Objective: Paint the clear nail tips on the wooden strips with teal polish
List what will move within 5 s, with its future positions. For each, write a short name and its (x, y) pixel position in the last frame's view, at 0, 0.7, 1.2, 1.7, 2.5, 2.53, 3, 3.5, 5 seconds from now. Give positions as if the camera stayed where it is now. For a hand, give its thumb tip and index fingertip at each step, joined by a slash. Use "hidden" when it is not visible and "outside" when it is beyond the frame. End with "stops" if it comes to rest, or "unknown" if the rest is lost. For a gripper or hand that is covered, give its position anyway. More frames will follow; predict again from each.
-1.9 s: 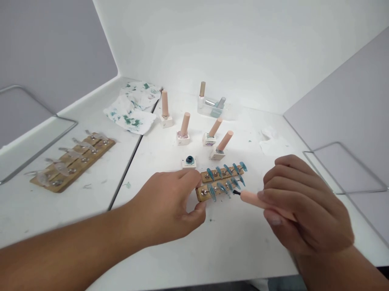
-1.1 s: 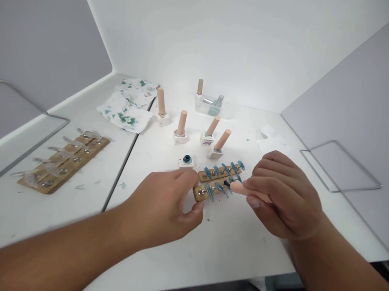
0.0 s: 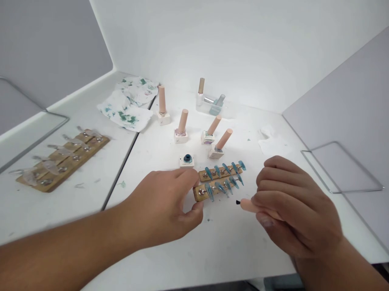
polish brush with peach handle: (253, 206) (248, 183) (251, 190) (252, 197) (253, 177) (252, 178) (254, 185) (252, 177) outside
wooden strip with teal nail tips: (215, 189) (215, 189) (214, 190) (214, 189) (215, 189) (215, 189) (214, 190) (214, 190) (264, 182)
left hand: (194, 200)/(190, 197) (193, 201)/(189, 197) (193, 203)/(188, 200) (194, 202)/(188, 199) (193, 203)/(189, 200) (193, 203)/(190, 200) (193, 202)/(188, 200) (193, 201)/(188, 199) (258, 198)/(244, 195)
right hand: (262, 208)/(258, 213) (255, 187)/(253, 190) (259, 194)/(257, 197) (257, 197)/(261, 203) (258, 179)/(259, 181) (258, 179)/(258, 181) (255, 183)/(261, 189) (256, 178)/(257, 181) outside

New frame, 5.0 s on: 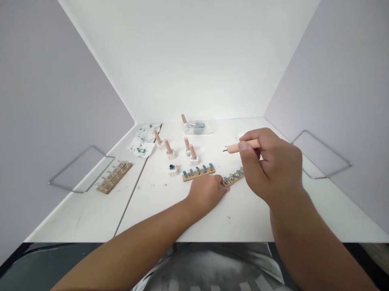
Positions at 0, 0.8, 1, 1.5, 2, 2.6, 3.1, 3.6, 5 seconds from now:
polish brush with peach handle: (240, 146) (218, 139) (215, 142) (201, 171) (194, 174) (195, 176) (193, 177) (196, 179) (196, 171)
wooden strip with teal nail tips: (199, 172) (199, 172) (198, 173) (196, 175) (196, 181) stops
left hand: (226, 189)/(220, 189) (182, 186)/(176, 188) (184, 184)/(176, 188) (182, 185)/(178, 185) (181, 189)/(179, 189) stops
right hand: (244, 144)/(240, 146) (219, 141)/(218, 139) (215, 144)/(215, 141) (203, 174)/(201, 172) (198, 179)/(190, 170) (200, 181)/(192, 174) (198, 181)/(191, 176) (201, 182)/(194, 177) (199, 175)/(194, 171)

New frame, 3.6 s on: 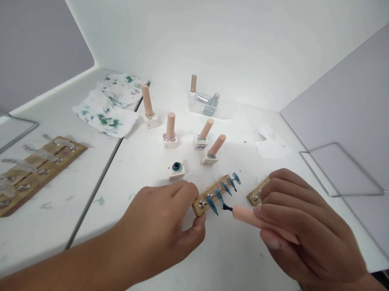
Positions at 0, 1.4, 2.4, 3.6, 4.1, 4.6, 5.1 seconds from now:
polish brush with peach handle: (252, 217) (248, 198) (248, 216) (249, 200) (249, 198) (247, 196) (247, 194)
right hand: (259, 225)/(252, 217) (254, 207)/(248, 200) (254, 221)/(249, 218) (256, 203)/(250, 204) (257, 200)/(252, 202) (255, 202)/(251, 202) (252, 200)/(250, 197)

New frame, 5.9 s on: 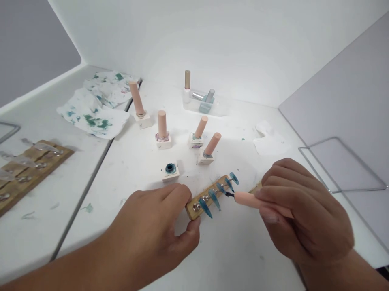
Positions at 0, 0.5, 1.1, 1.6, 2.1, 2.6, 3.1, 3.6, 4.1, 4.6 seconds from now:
polish brush with peach handle: (252, 200) (256, 206) (254, 201) (254, 202) (249, 203) (245, 195) (260, 184) (252, 196) (249, 185) (250, 184)
right hand: (260, 203)/(253, 203) (262, 205)/(257, 205) (261, 203)/(254, 202) (258, 200)/(253, 200) (255, 201)/(254, 207) (253, 197)/(253, 202) (266, 188)/(269, 195) (254, 193)/(259, 201) (253, 187)/(257, 193) (253, 188)/(258, 194)

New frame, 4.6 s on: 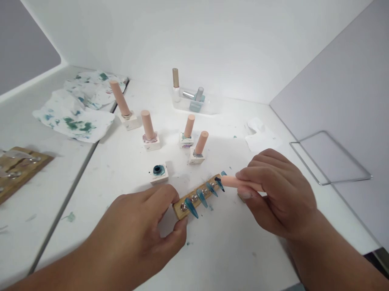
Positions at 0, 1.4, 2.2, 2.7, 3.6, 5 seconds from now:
polish brush with peach handle: (238, 183) (246, 198) (253, 180) (241, 177) stops
right hand: (242, 186)/(246, 192) (249, 193)/(250, 202) (256, 179)/(258, 187) (241, 177)/(244, 181) (244, 180)/(248, 185) (243, 176)/(245, 180)

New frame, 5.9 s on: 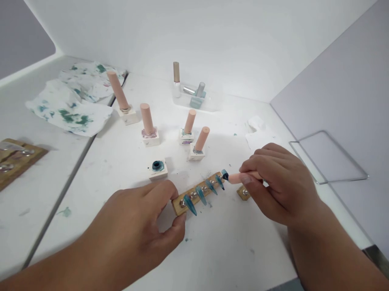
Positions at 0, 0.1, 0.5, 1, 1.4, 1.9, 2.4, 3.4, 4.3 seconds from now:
polish brush with peach handle: (242, 178) (244, 182) (244, 170) (245, 172) (244, 185) (244, 187) (242, 181) (242, 174) (244, 185)
right hand: (245, 175)/(246, 181) (248, 178)/(250, 186) (246, 172)/(250, 177) (249, 172)/(251, 178) (249, 179)/(252, 187) (246, 181)/(253, 190) (245, 177)/(251, 185) (243, 175)/(247, 180) (248, 179)/(252, 188)

